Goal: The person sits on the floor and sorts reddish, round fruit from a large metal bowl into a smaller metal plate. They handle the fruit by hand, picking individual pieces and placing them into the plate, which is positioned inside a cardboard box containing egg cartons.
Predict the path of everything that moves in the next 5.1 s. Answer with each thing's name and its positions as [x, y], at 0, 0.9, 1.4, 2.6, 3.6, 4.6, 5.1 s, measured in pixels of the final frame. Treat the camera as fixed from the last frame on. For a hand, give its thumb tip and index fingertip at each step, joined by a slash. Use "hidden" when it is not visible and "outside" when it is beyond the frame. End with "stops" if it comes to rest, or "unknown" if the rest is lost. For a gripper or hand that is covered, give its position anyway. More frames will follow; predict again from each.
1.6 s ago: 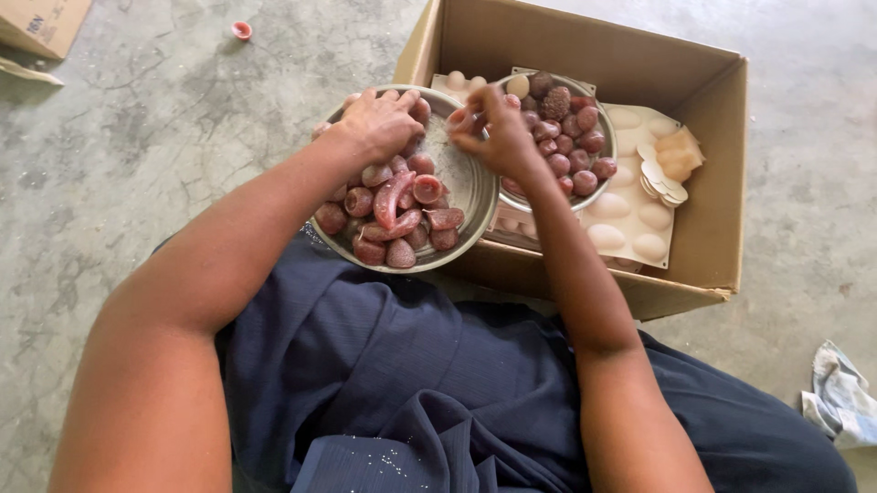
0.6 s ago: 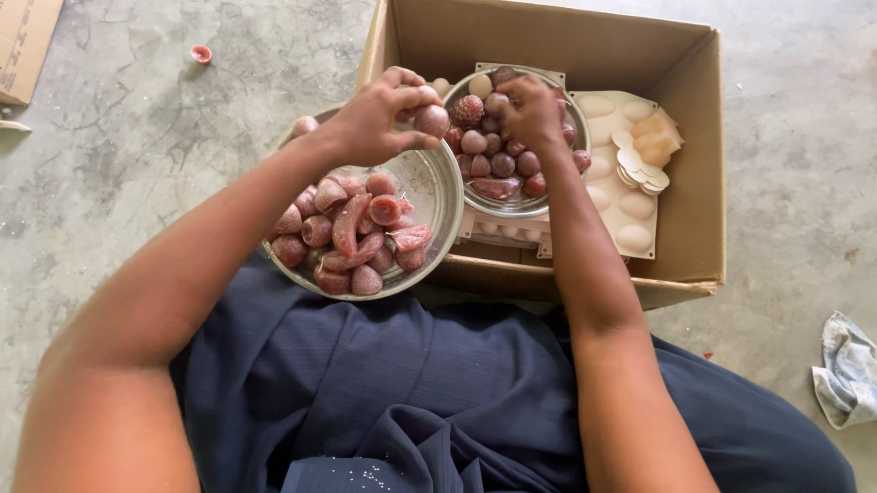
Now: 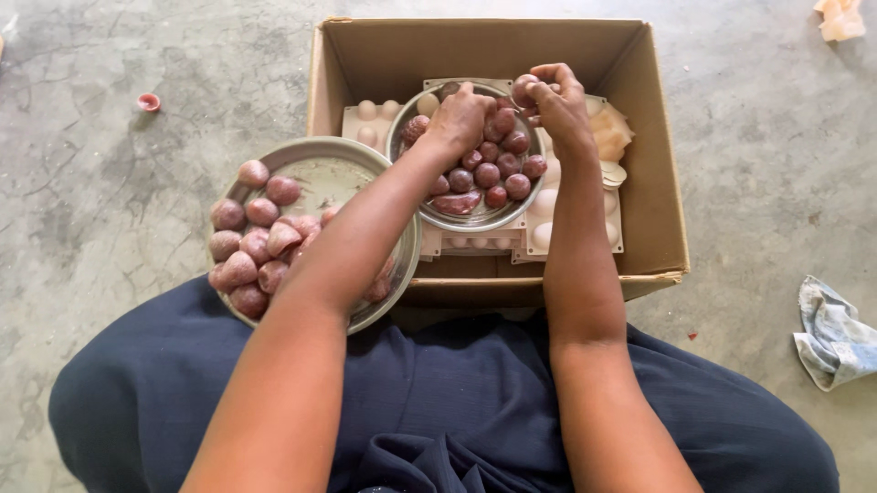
left hand: [487, 114]/[496, 113] [328, 222]/[329, 175] [300, 285]/[303, 204] [323, 206]/[337, 191] [390, 112]/[383, 81] [414, 98]/[402, 92] [417, 107]/[413, 101]
right hand: [530, 86]/[531, 76] [482, 143]/[491, 122] [335, 266]/[305, 196] [479, 100]/[493, 63] [466, 115]/[472, 114] [485, 97]/[497, 85] [476, 97]/[491, 84]

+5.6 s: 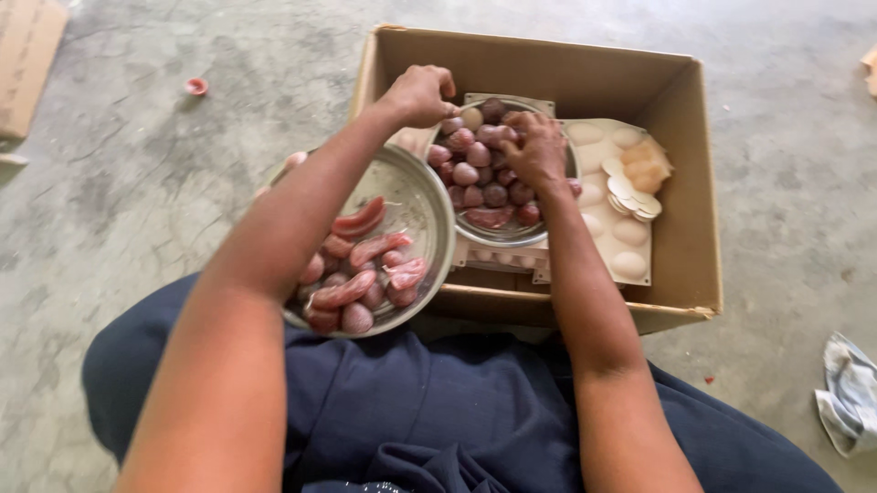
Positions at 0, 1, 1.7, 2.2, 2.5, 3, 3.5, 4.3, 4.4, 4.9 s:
large round metal plate: [356, 240] [356, 240] [350, 230] [346, 239] [352, 243] [348, 250] stops
bunch of long curved red pieces: [367, 255] [365, 253] [545, 146] [529, 150] [518, 161] [495, 177] [495, 186] [468, 205] stops
left hand: [457, 112]/[449, 94] [341, 222]/[342, 190] [336, 215]/[352, 170] [357, 232]/[348, 188] [370, 221]/[361, 182] [383, 249]/[389, 208] [366, 216]/[357, 176] [391, 210]/[375, 176] [398, 209]/[375, 174] [354, 221]/[376, 186]
right hand: [503, 144]/[510, 124] [383, 254]/[371, 223] [530, 142]/[537, 138] [519, 141]/[524, 142] [519, 151]/[519, 143] [491, 180]/[506, 164] [514, 170]/[526, 157] [412, 189]/[418, 177] [366, 285]/[354, 247] [374, 353]/[332, 295]

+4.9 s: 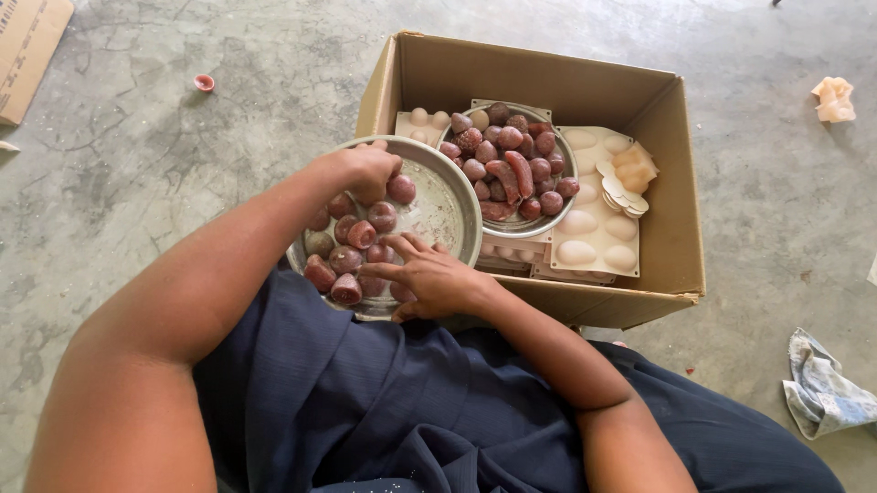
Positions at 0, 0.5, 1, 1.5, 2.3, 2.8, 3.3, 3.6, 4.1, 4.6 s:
left hand: [374, 203]/[394, 172] [381, 217]/[414, 174] [406, 219]/[421, 181] [408, 212]/[427, 180] [469, 197]/[465, 164] [464, 193]/[453, 178] [466, 182]/[453, 167] [477, 195]/[473, 157] [466, 172]/[459, 181] [468, 195]/[469, 171]
right hand: [399, 323]/[360, 266] [390, 302]/[365, 270] [495, 204]/[491, 168] [511, 199]/[511, 177] [481, 174]/[481, 161] [502, 208]/[503, 201] [488, 192]/[486, 182] [495, 186]/[475, 162] [507, 192]/[517, 183] [527, 183]/[531, 182]

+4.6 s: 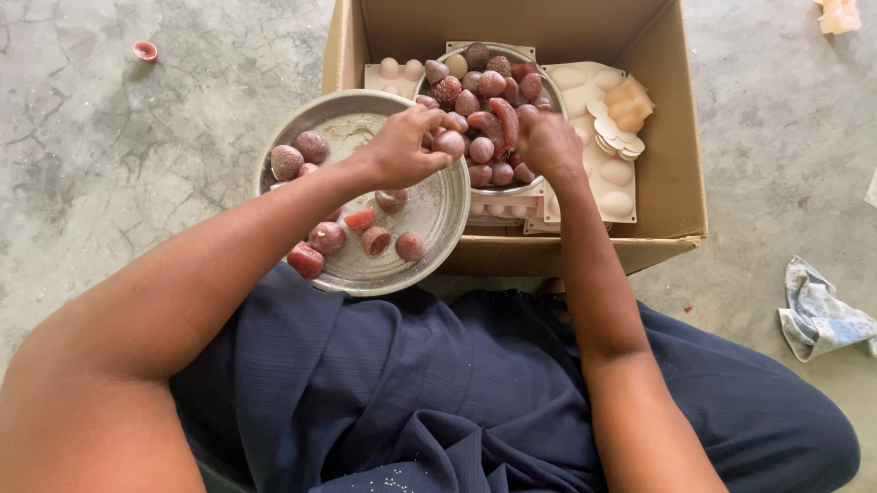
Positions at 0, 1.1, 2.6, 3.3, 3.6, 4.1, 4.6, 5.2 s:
handful of hollow red pieces: [374, 220] [374, 220] [543, 65] [586, 71] [600, 69] [544, 85] [600, 72] [572, 91]
left hand: [452, 157]/[451, 130] [250, 117]/[276, 96] [331, 209]/[363, 166] [489, 59]/[482, 24] [488, 62]/[495, 43] [495, 47]/[483, 24] [522, 47]/[525, 42] [522, 69]/[518, 49]
right hand: [516, 137]/[519, 136] [444, 150]/[446, 148] [567, 42]/[543, 36] [610, 46]/[597, 54] [630, 58]/[602, 48] [529, 99]/[538, 84] [614, 52]/[603, 52] [574, 64]/[573, 72]

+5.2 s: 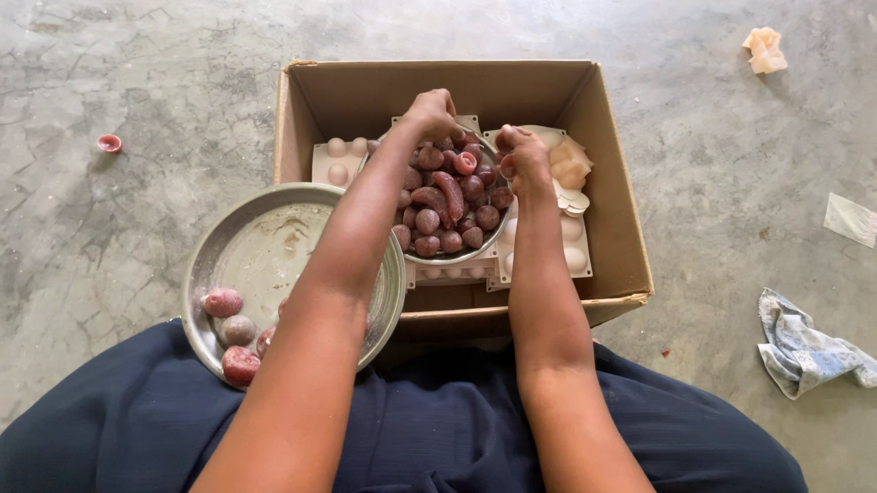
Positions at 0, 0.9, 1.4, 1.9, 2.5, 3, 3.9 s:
left hand: [455, 136]/[450, 117] [473, 141]/[472, 127] [451, 159]/[449, 132] [285, 349]/[301, 274] [388, 210]/[391, 182] [433, 174]/[432, 142] [259, 273]/[288, 233]
right hand: [506, 126]/[508, 132] [540, 122]/[529, 136] [497, 152]/[513, 149] [353, 315]/[362, 286] [467, 165]/[479, 146] [455, 156]/[465, 139] [348, 193]/[359, 178]

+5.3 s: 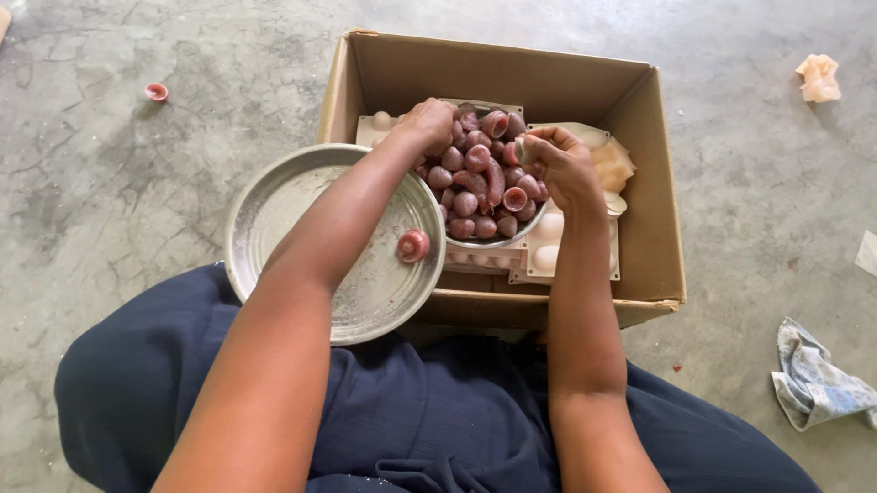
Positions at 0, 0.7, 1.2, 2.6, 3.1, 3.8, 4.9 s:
large round metal plate: [336, 244] [336, 244] [336, 244] [157, 378] [154, 370] stops
grey-green round piece: [523, 148] [501, 169] [507, 174] hidden hidden hidden hidden
handful of small red pieces: hidden hidden hidden [289, 286] [289, 286] [290, 257] [266, 263]
left hand: [445, 136]/[457, 126] [431, 249]/[431, 233] [467, 137]/[466, 130] [165, 433]/[146, 443] [277, 309]/[227, 307] [322, 266]/[297, 251] [259, 251]/[256, 245]
right hand: [528, 132]/[527, 131] [503, 146]/[505, 151] [512, 145]/[513, 142] [527, 163]/[526, 163] [535, 163]/[535, 165] [535, 166]/[536, 168] [522, 169]/[524, 168]

